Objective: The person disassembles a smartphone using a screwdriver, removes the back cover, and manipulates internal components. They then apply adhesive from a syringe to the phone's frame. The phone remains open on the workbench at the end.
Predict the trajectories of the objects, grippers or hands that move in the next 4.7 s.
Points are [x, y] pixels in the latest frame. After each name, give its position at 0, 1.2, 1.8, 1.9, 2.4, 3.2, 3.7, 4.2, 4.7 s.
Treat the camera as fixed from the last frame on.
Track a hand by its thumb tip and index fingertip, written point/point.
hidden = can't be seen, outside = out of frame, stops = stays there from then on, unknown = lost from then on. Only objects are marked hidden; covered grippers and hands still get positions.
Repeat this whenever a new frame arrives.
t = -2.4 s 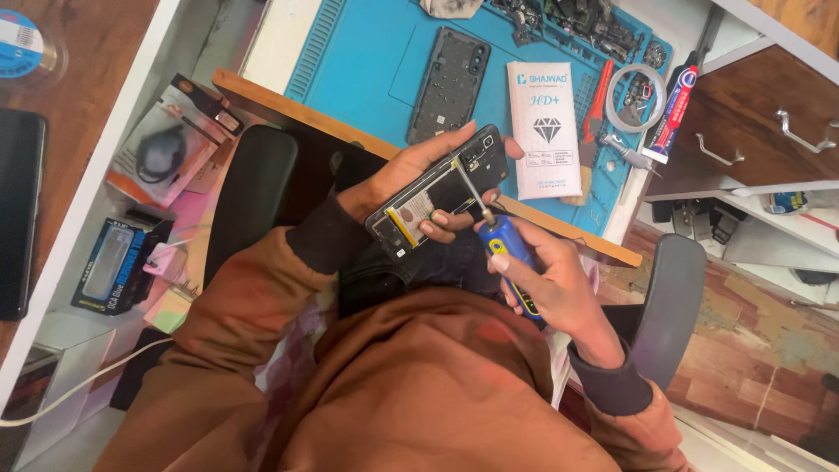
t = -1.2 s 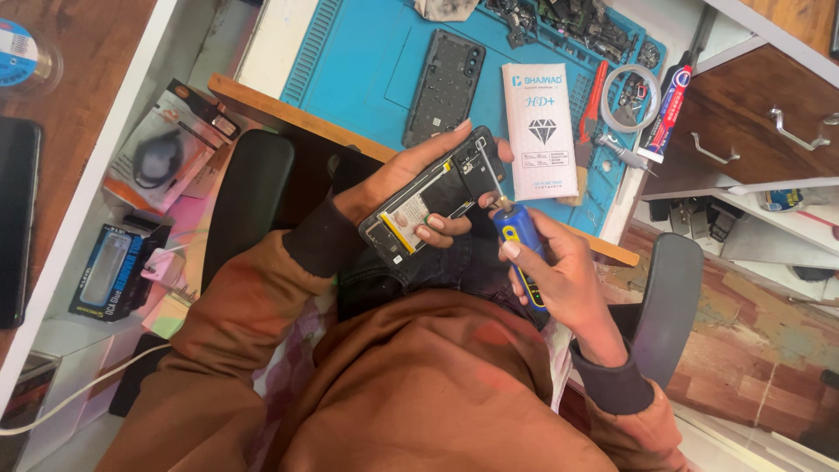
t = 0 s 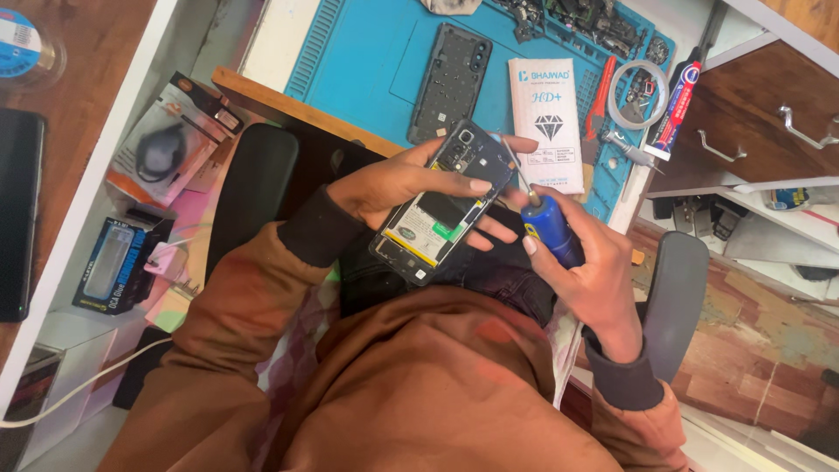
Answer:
blue electric rotary tool with metal shaft: [551, 231] [535, 232] [540, 234] [539, 232] [540, 232] [537, 235] [541, 232] [531, 234] [522, 238]
left hand: [484, 187]/[530, 144] [501, 189]/[518, 178] [497, 172]/[512, 156] [498, 171]/[513, 155] [493, 161]/[505, 143] [491, 156]/[504, 132] [490, 154]/[504, 129] [490, 158]/[501, 135] [486, 153]/[496, 129]
right hand: [528, 239]/[546, 190] [515, 244]/[529, 199] [520, 241]/[533, 194] [519, 240]/[534, 195] [520, 239]/[534, 194] [516, 239]/[534, 198] [518, 235]/[538, 194] [511, 236]/[530, 195] [501, 239]/[525, 200]

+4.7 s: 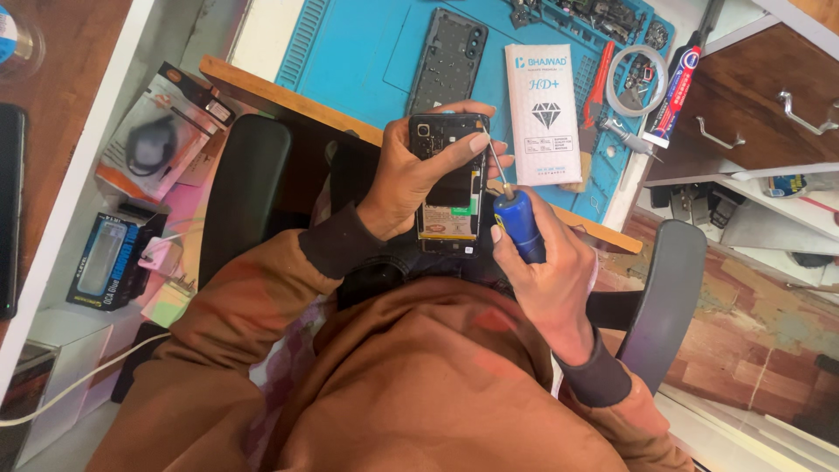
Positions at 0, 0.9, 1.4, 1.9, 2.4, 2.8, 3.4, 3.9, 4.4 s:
opened black smartphone with exposed battery: [450, 185] [449, 185] [450, 184] [446, 183] [443, 178] [444, 181] [450, 187] [456, 178] [508, 256]
blue electric rotary tool with metal shaft: [519, 227] [520, 225] [526, 226] [536, 232] [529, 228] [524, 228] [521, 232] [553, 239] [637, 232]
left hand: [481, 140]/[491, 115] [474, 135]/[492, 106] [474, 133]/[496, 102] [484, 161]/[491, 101] [476, 150]/[485, 96] [479, 156]/[487, 100] [475, 135]/[497, 105] [421, 122]/[483, 81] [498, 227]/[564, 217]
right hand: [497, 228]/[521, 188] [498, 229]/[520, 191] [503, 230]/[522, 191] [514, 240]/[530, 196] [508, 237]/[524, 194] [502, 237]/[519, 194] [500, 239]/[521, 200] [500, 245]/[543, 204] [579, 246]/[618, 189]

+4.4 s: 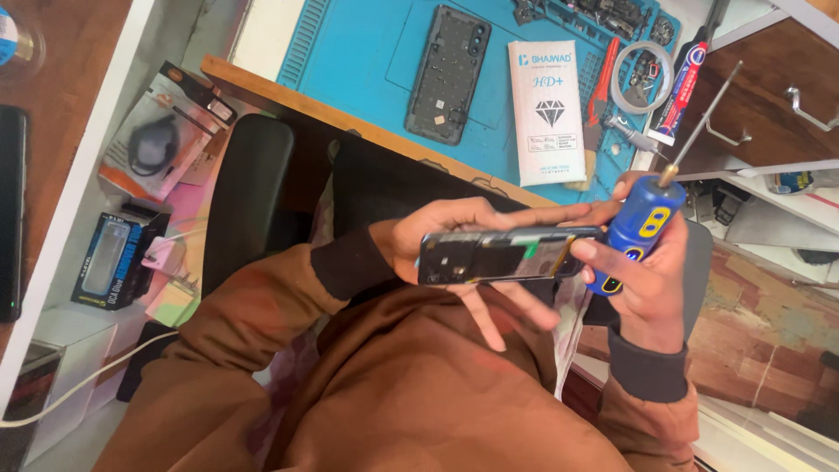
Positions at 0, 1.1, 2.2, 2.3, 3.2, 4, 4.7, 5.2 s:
opened black smartphone with exposed battery: [509, 256] [462, 172] [459, 178] [460, 180] [461, 181] [448, 183] stops
blue electric rotary tool with metal shaft: [638, 229] [485, 269] [523, 243] [530, 243] [547, 229] [542, 227] [546, 223] [546, 221]
left hand: [498, 226]/[564, 215] [464, 135]/[520, 113] [454, 123]/[515, 120] [456, 122]/[520, 118] [464, 144]/[527, 123] [453, 163]/[513, 109] [442, 156]/[520, 106] [440, 154]/[517, 101]
right hand: [580, 245]/[618, 187] [468, 270]/[453, 244] [509, 233]/[500, 211] [516, 229]/[506, 207] [529, 223]/[524, 199] [521, 236]/[521, 200] [525, 232]/[531, 191] [526, 231]/[532, 192]

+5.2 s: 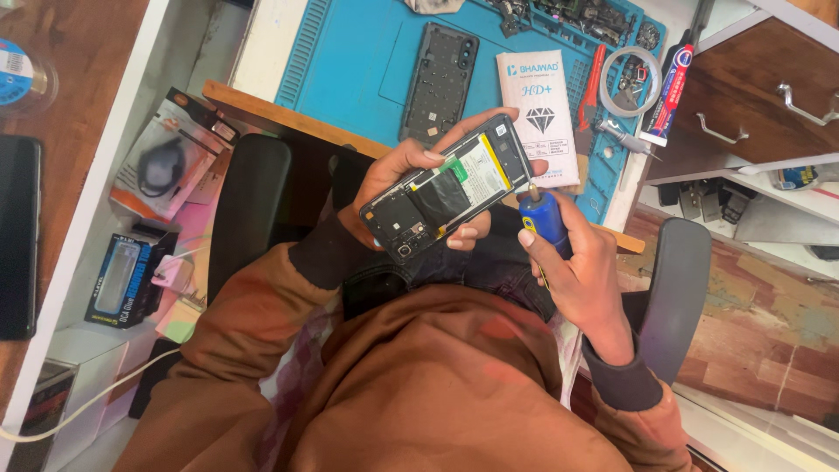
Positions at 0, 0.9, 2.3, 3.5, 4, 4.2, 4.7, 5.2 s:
opened black smartphone with exposed battery: [446, 187] [440, 182] [426, 172] [429, 174] [423, 171] stops
left hand: [434, 162]/[508, 109] [430, 153]/[504, 95] [419, 132]/[506, 111] [416, 144]/[512, 115] [401, 136]/[503, 110] [394, 129]/[501, 100] [390, 121]/[494, 89] [393, 122]/[498, 97]

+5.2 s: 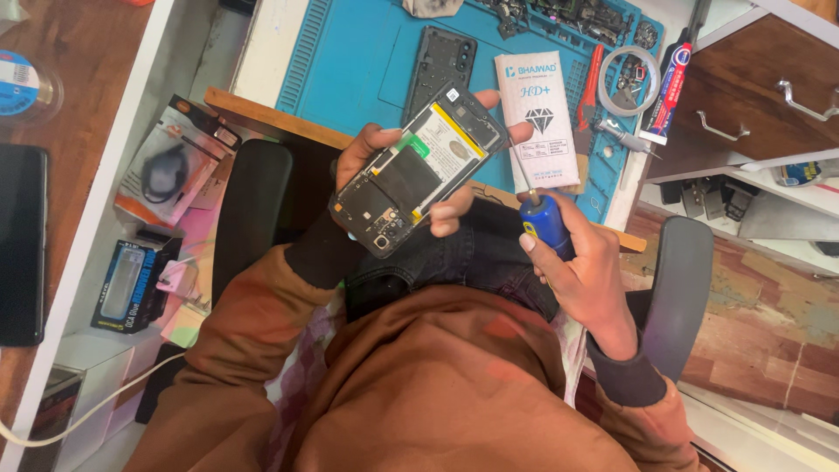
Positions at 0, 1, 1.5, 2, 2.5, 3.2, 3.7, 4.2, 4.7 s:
left hand: [387, 123]/[492, 96] [394, 144]/[496, 96] [389, 146]/[487, 95] [391, 148]/[494, 92] [396, 151]/[495, 103] [395, 153]/[491, 96] [397, 153]/[494, 98] [389, 148]/[479, 94] [396, 151]/[491, 98]

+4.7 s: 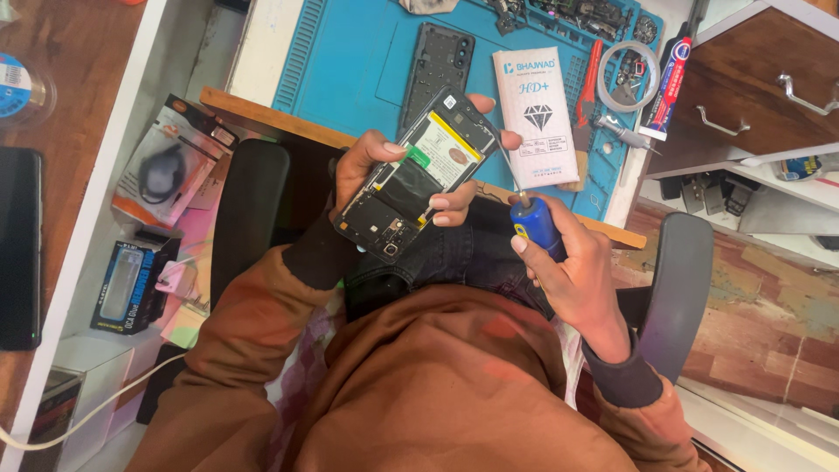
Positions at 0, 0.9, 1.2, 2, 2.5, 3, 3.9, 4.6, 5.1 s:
opened black smartphone with exposed battery: [416, 173] [411, 167] [406, 168] [406, 171] [407, 169] [417, 182] [477, 230] [467, 223] [437, 228]
blue electric rotary tool with metal shaft: [537, 229] [557, 234] [510, 252] [517, 248] [516, 247] [541, 245] [547, 237] [552, 236] [505, 255]
left hand: [392, 151]/[486, 96] [381, 134]/[474, 82] [377, 134]/[453, 64] [373, 136]/[455, 74] [377, 139]/[458, 75] [391, 159]/[468, 82] [491, 199]/[489, 163] [471, 173]/[492, 134] [438, 143]/[466, 175]
right hand: [516, 238]/[517, 201] [531, 238]/[532, 195] [490, 270]/[491, 219] [496, 263]/[498, 219] [493, 261]/[498, 218] [515, 250]/[516, 213] [524, 230]/[537, 204] [523, 224]/[539, 203] [492, 273]/[480, 243]

